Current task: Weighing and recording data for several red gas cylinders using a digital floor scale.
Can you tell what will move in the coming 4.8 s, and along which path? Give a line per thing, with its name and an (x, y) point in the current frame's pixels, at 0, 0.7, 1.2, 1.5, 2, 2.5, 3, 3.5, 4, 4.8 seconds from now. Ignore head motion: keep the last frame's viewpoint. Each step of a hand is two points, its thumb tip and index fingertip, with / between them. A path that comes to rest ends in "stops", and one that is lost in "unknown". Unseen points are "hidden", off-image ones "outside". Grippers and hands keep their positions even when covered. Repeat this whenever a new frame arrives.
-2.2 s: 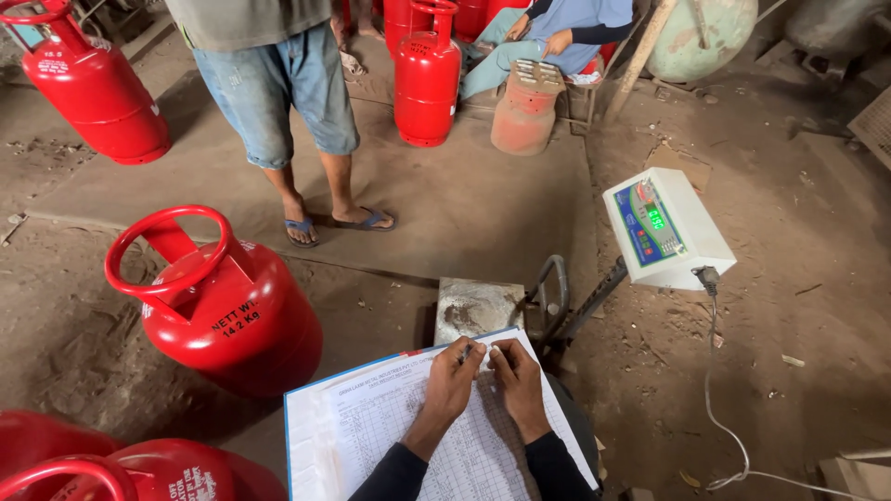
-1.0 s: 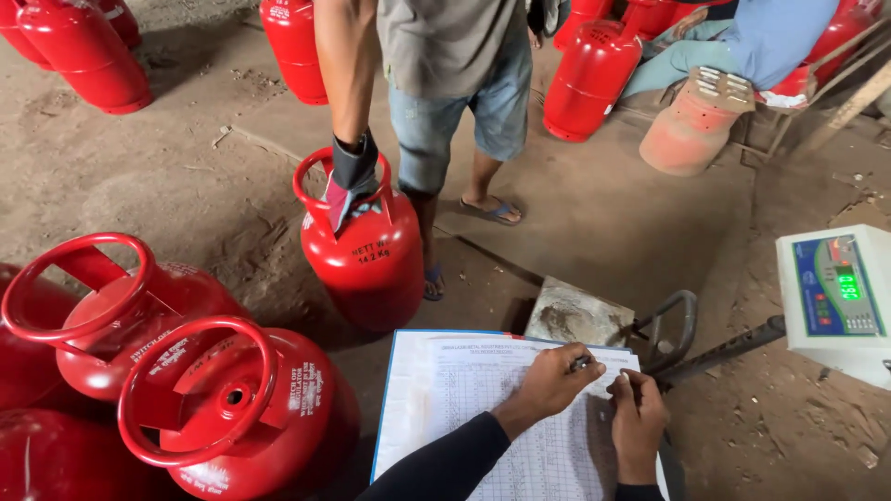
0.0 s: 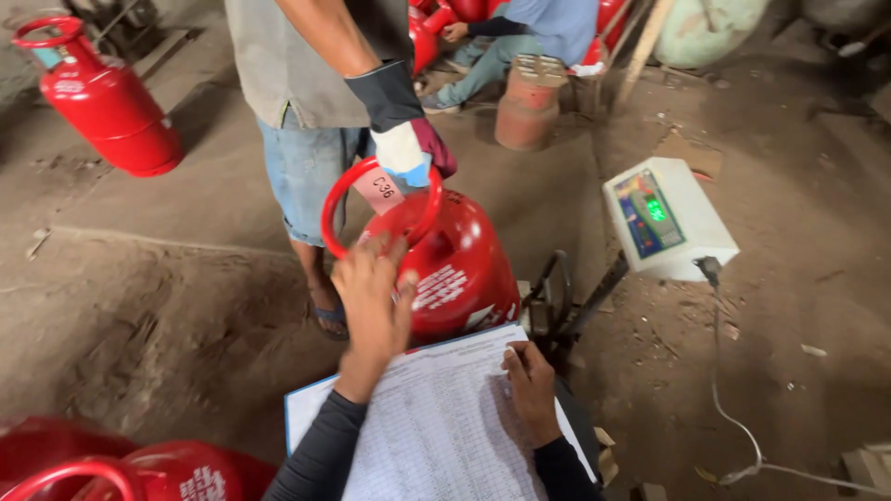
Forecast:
black pen: (482, 288) (522, 210) (519, 208) (483, 266) (424, 359) (442, 378) (446, 374) (424, 376) (472, 462) (511, 447)
blue-edged record book: (439, 424) (439, 424) (439, 424) (439, 424) (439, 424) (439, 424) (439, 424) (439, 424) (439, 424) (431, 445)
small white chalk piece: hidden hidden hidden hidden hidden (538, 244) (524, 237) (472, 325) hidden hidden
red gas cylinder: (439, 264) (502, 256) (493, 253) (484, 249) stops
left hand: (419, 276)/(405, 248) (532, 211)/(517, 202) (531, 209)/(516, 198) (508, 201)/(504, 175) (444, 353)/(459, 363) (459, 369)/(463, 382) (464, 365)/(467, 383) (441, 368)/(452, 369) (396, 434)/(422, 435) (338, 457)/(327, 434)
right hand: (509, 350)/(505, 351) (515, 352)/(511, 352) (515, 350)/(510, 351) (512, 348)/(509, 339) (526, 343)/(522, 327) (539, 248)/(540, 246) (524, 246)/(524, 246) (474, 330)/(477, 325) (456, 466)/(467, 454) (492, 456)/(493, 432)

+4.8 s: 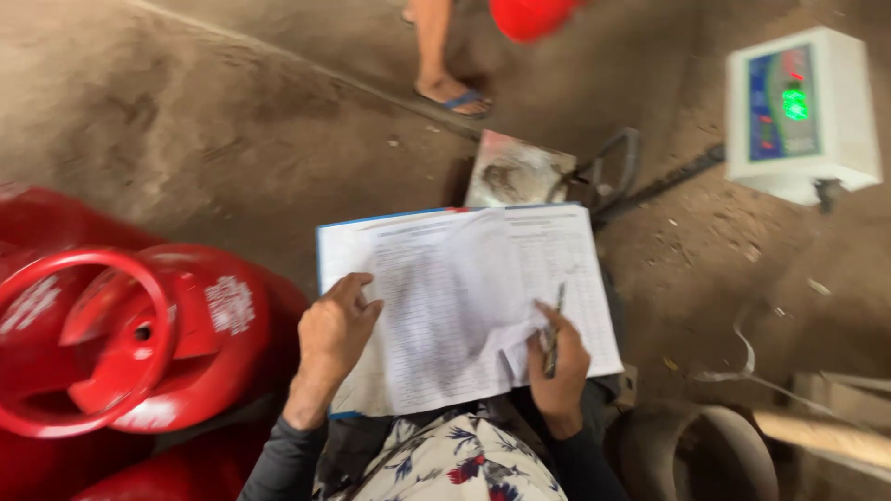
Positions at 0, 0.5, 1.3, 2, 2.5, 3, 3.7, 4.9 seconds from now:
black pen: (554, 331) (658, 359) (624, 332) (629, 333) (631, 330) (638, 328) (515, 265) (510, 274)
blue-edged record book: (466, 309) (465, 301) (473, 292) stops
left hand: (380, 305)/(370, 280) (531, 318)/(535, 281) (534, 321)/(532, 279) (535, 320)/(533, 279) (537, 320)/(534, 280) (543, 304)/(533, 286) (533, 268)/(535, 263) (530, 274)/(524, 279)
right hand: (533, 335)/(538, 313) (655, 326)/(649, 292) (605, 310)/(604, 315) (613, 308)/(612, 314) (620, 309)/(615, 313) (624, 313)/(617, 316) (571, 269)/(571, 266) (553, 274)/(556, 270)

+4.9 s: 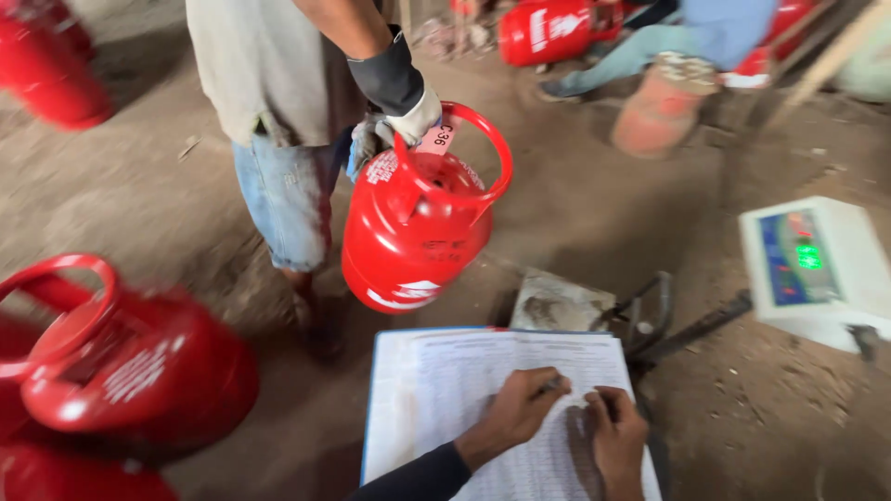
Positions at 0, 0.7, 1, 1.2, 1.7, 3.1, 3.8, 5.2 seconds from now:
black pen: (548, 385) (646, 212) (643, 210) (641, 206) hidden (526, 384) (532, 467) (504, 479)
red gas cylinder: (415, 223) (634, 242) (631, 249) (637, 247) (620, 236) (620, 236) (620, 236) hidden
left hand: (566, 387)/(562, 392) (644, 211)/(658, 173) (638, 214)/(659, 178) (646, 210)/(656, 179) (564, 264)/(565, 279) (548, 380)/(545, 391) (521, 415)/(553, 434) (425, 423)/(414, 390)
right hand: (594, 396)/(597, 393) (592, 388)/(590, 396) (598, 390)/(597, 397) (597, 391)/(595, 396) (599, 399)/(594, 387) (665, 254)/(667, 254) (535, 464)/(533, 448) (506, 496)/(469, 490)

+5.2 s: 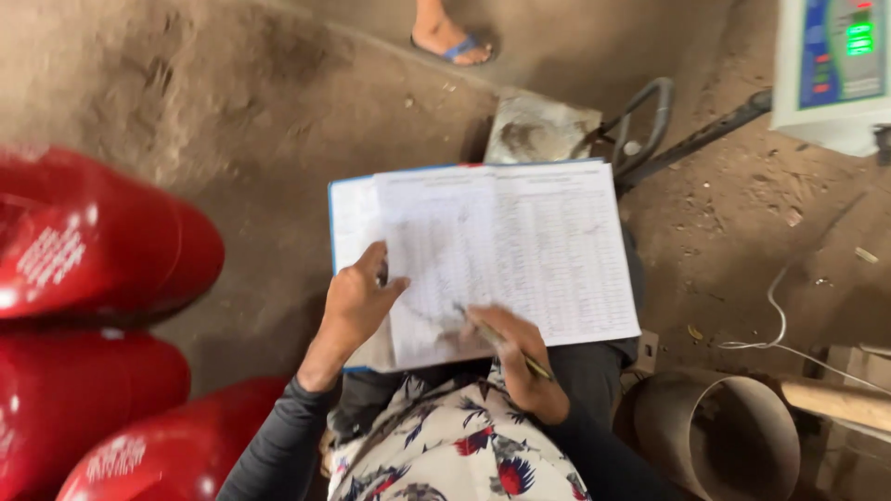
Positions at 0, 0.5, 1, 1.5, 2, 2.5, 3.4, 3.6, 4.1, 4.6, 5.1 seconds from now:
black pen: (504, 342) (453, 351) (457, 352) (456, 351) (463, 347) (501, 313) (468, 292) (457, 271) (529, 171) (608, 61) outside
red gas cylinder: hidden hidden hidden hidden hidden outside outside outside outside (625, 53) (610, 60)
left hand: (405, 283)/(388, 249) (394, 300)/(368, 235) (395, 299)/(373, 242) (396, 300)/(374, 244) (398, 301)/(375, 240) (489, 301)/(483, 270) (487, 266)/(496, 258) (472, 267)/(487, 255) (472, 70)/(464, 29) (648, 2)/outside outside
right hand: (508, 360)/(465, 355) (429, 345)/(431, 340) (432, 339)/(436, 340) (435, 339)/(438, 339) (440, 334)/(445, 335) (477, 300)/(484, 287) (494, 291)/(494, 255) (534, 270)/(529, 263) (438, 309)/(445, 302) (443, 307)/(455, 309) (433, 306)/(434, 292)

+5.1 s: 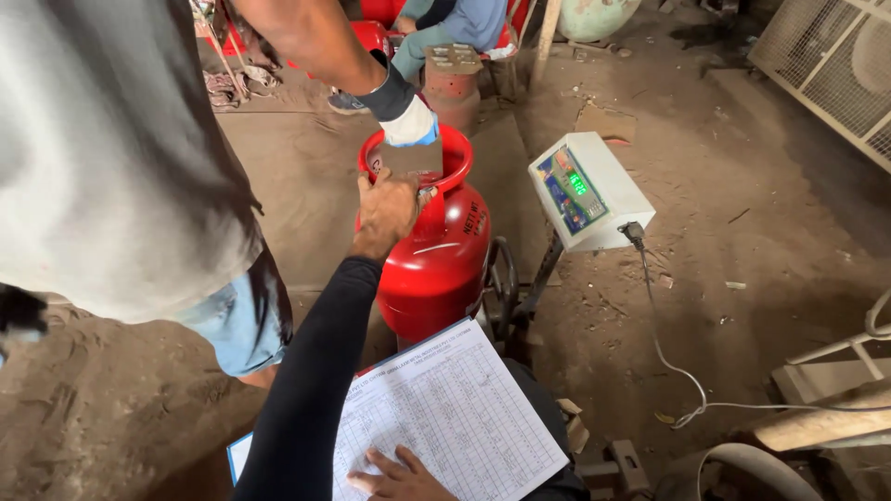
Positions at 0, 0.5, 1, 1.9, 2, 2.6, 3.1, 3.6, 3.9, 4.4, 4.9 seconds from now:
black pen: (426, 185) (412, 183) (408, 268) (401, 413) (400, 412) (375, 401) (455, 470) (453, 464) (431, 445) (483, 454) (553, 466)
blue-edged record book: (411, 424) (411, 424) (411, 424) (411, 424) (411, 424) (411, 424) (411, 424) (409, 442) (409, 443) (403, 451) (386, 460)
red gas cylinder: (429, 250) (419, 244) (414, 236) (414, 236) (414, 236) (414, 236) (414, 236) (414, 236) hidden hidden hidden
left hand: (432, 194)/(413, 186) (420, 183)/(411, 172) (390, 383)/(404, 386) (416, 396)/(419, 404) (416, 395)/(421, 403) (383, 386)/(409, 375) (350, 486)/(350, 476) outside/(278, 482) outside/(280, 480) outside/(279, 478) (358, 468)/(342, 423)

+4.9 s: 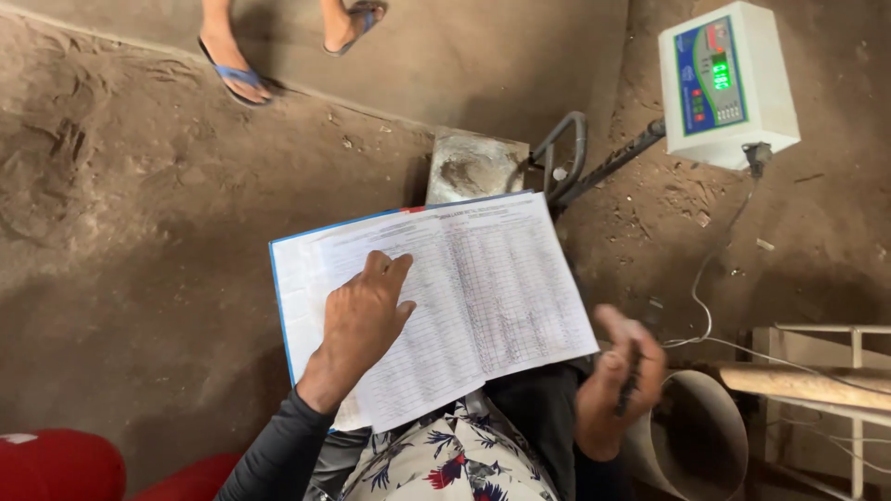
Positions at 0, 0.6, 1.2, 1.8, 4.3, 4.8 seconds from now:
black pen: (629, 373) (506, 305) (506, 325) (511, 324) hidden hidden
blue-edged record book: (432, 306) (457, 295) stops
red gas cylinder: hidden hidden hidden hidden (578, 61) (597, 92)
left hand: (410, 307)/(404, 259) (446, 309)/(428, 250) (446, 308)/(428, 252) (447, 310)/(429, 254) outside (552, 28)/(543, 2)
right hand: (616, 349)/(635, 324) (491, 292)/(490, 284) (491, 310)/(495, 318) (495, 310)/(500, 320) unknown

